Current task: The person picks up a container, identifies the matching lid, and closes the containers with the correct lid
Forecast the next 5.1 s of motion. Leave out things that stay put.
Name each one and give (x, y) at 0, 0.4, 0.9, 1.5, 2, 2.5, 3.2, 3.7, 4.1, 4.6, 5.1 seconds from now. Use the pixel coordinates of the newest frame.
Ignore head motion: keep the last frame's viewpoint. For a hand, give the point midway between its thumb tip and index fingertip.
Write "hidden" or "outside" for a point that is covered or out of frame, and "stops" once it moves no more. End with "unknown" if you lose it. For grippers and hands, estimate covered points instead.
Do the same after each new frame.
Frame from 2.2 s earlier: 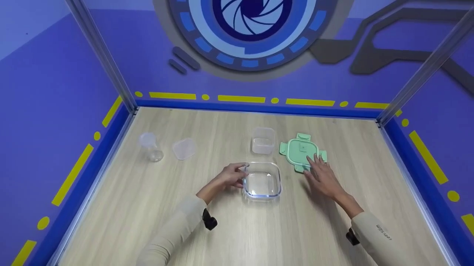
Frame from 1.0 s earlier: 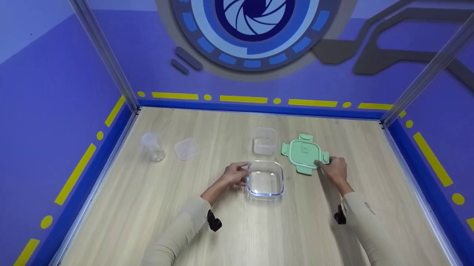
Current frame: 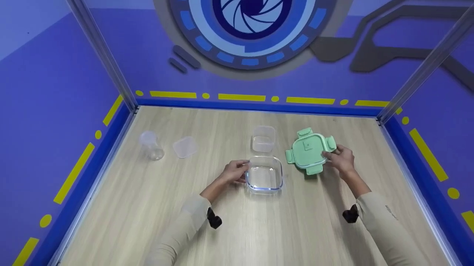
green lid with locking flaps: (310, 151) (305, 148) (286, 153) (270, 155) (268, 162) (266, 164) (265, 168) stops
left hand: (252, 166) (254, 175) (255, 175) (255, 172) (249, 173) (248, 170) (246, 162) (244, 162) (248, 164) stops
right hand: (328, 151) (317, 146) (296, 153) (270, 166) (261, 177) (258, 180) (279, 173) (276, 176) (271, 173) (258, 172) (260, 184)

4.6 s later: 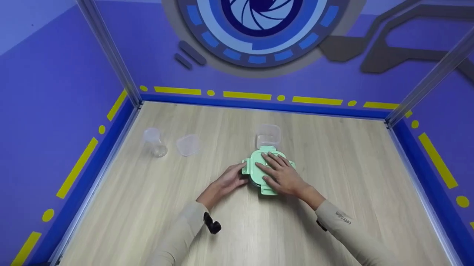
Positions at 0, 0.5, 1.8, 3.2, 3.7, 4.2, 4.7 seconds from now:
right hand: (262, 172) (264, 185) (266, 173) (264, 176) (265, 175) stops

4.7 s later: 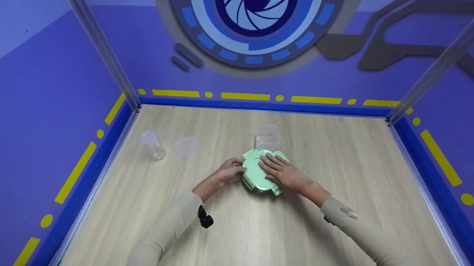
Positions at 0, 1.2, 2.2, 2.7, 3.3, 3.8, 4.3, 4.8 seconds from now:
left hand: (249, 168) (244, 170) (249, 175) (254, 165) (250, 161) (248, 168) (252, 180) (250, 169)

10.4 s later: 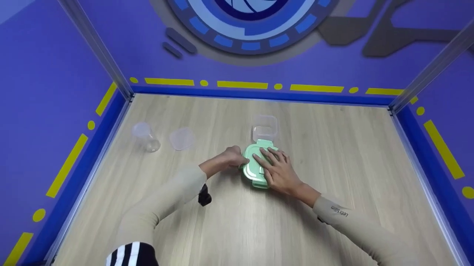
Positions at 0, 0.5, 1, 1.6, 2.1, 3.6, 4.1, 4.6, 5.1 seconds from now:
left hand: (247, 163) (247, 163) (248, 165) (248, 165) (246, 164) (252, 171) (248, 176) (249, 167) (245, 160)

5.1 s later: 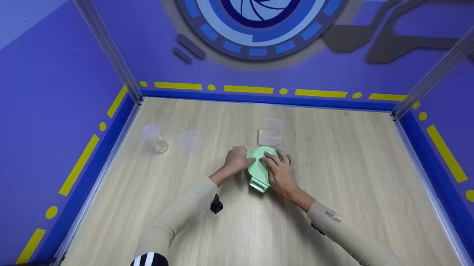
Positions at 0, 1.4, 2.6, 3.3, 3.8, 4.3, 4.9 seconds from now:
left hand: (252, 161) (256, 166) (252, 172) stops

